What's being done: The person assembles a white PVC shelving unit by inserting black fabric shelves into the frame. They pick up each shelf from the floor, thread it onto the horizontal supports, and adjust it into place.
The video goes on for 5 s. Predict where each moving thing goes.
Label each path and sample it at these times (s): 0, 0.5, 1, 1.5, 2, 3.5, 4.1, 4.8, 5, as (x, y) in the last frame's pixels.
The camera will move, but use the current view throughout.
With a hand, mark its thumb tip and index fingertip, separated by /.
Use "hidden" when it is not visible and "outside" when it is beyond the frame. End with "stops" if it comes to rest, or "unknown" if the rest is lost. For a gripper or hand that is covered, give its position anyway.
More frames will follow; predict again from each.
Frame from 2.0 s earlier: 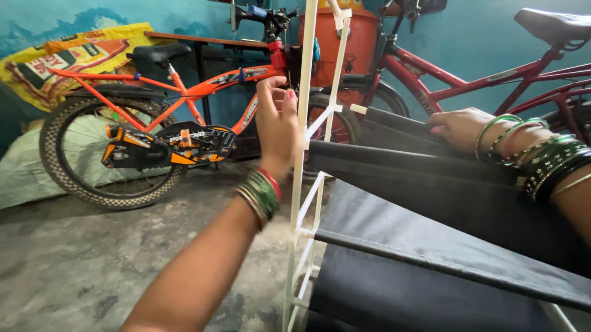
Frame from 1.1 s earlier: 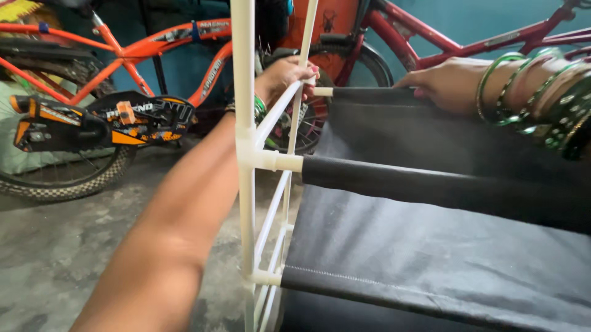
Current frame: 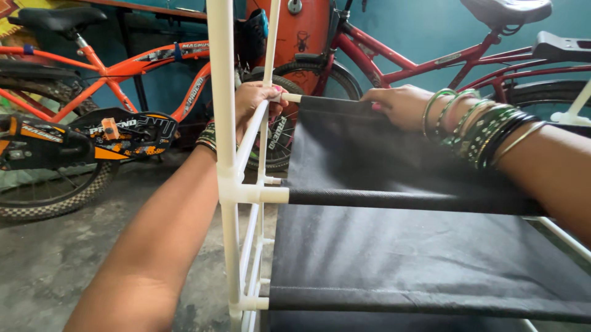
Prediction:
white PVC shelving rack: (392, 238) (392, 236) (388, 238) (388, 238) (391, 236) (392, 238) (392, 239) (406, 255) (417, 270)
black fabric shelf with rods: (434, 157) (431, 153) (425, 153) (425, 154) (428, 154) (433, 155) (432, 154) (449, 168) (466, 178)
right hand: (372, 106)/(363, 102) (370, 108)/(365, 106) (367, 109)/(361, 107) (368, 108)/(364, 107) (363, 109)/(357, 106) (370, 110)/(364, 108) (369, 111)/(365, 111) (376, 109)/(384, 113) (387, 110)/(397, 114)

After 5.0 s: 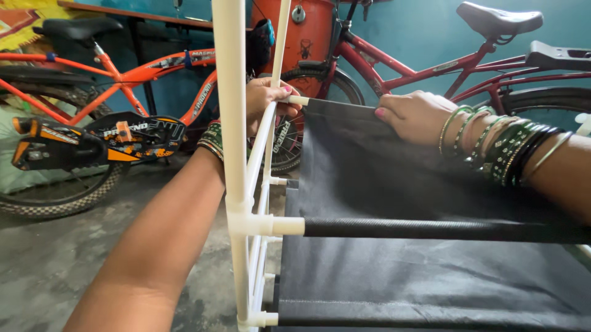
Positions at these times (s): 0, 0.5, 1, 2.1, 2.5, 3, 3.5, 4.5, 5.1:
white PVC shelving rack: (406, 258) (418, 277) (420, 283) (415, 303) (414, 305) (412, 262) (401, 225) (416, 222) (412, 214)
black fabric shelf with rods: (448, 173) (457, 186) (458, 188) (453, 198) (453, 198) (441, 177) (413, 150) (430, 146) (440, 138)
left hand: (285, 88)/(293, 92) (287, 82)/(295, 89) (284, 81)/(292, 85) (293, 85)/(282, 93) (292, 86)/(283, 95) (281, 88)/(287, 91) (289, 106)/(288, 101) (286, 107)/(286, 97) (387, 195)/(391, 191)
right hand: (379, 113)/(388, 117) (390, 113)/(396, 114) (391, 111)/(396, 112) (395, 115)/(400, 114) (391, 111)/(397, 106) (418, 124)/(418, 109) (544, 163)/(551, 174) outside outside

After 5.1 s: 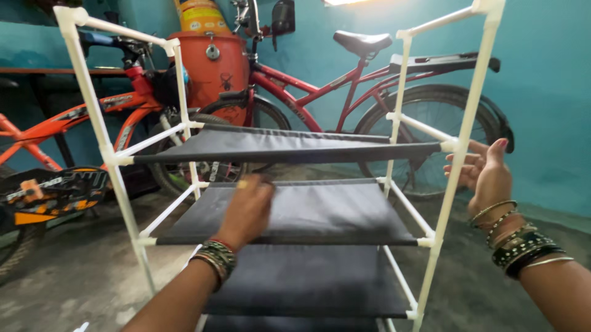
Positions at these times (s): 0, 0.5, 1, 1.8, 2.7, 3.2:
white PVC shelving rack: (291, 212) (291, 212) (291, 204) (264, 197) (252, 202) (258, 203)
black fabric shelf with rods: (288, 145) (288, 145) (288, 145) (255, 137) (228, 145) (240, 148)
left hand: (267, 197)/(270, 192) (371, 220)/(372, 202) (339, 235)/(350, 223) (231, 204)/(235, 196) (179, 208)/(173, 203) (177, 197)/(162, 191)
right hand: (506, 138)/(460, 142) (483, 143)/(438, 151) (437, 180)/(420, 198) (346, 188)/(351, 177) (310, 213)/(311, 210) (241, 245)/(246, 235)

